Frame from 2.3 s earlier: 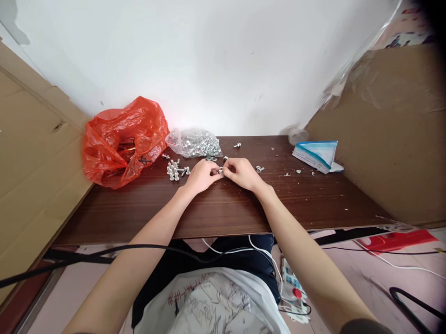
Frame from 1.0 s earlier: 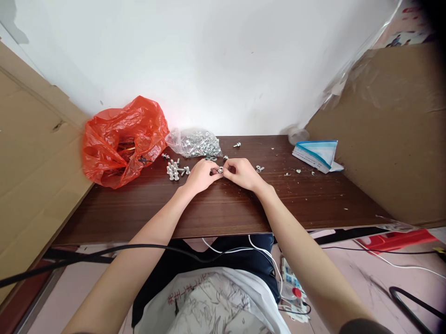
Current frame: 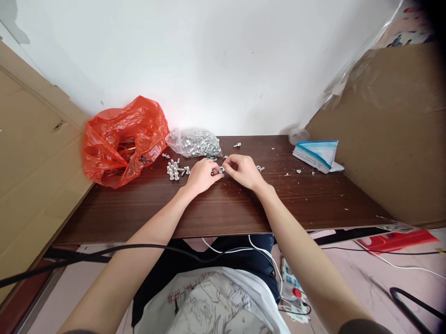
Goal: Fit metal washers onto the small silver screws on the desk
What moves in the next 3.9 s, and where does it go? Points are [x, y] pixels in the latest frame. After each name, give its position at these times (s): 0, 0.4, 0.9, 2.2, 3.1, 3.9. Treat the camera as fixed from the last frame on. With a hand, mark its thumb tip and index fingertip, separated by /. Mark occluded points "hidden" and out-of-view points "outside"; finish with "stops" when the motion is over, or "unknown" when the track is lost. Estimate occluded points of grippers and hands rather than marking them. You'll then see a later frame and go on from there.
small silver screw: [220, 170] [218, 170] [217, 170] hidden [217, 163] [220, 159]
left hand: [222, 175]/[217, 177] [221, 173]/[216, 177] [221, 173]/[217, 177] [220, 173]/[217, 177] [217, 164]/[218, 167] [220, 160]/[219, 162]
right hand: [226, 166]/[225, 170] [221, 170]/[221, 172] [219, 171]/[220, 172] [216, 169]/[221, 171] [219, 163]/[217, 165] [218, 165]/[216, 165]

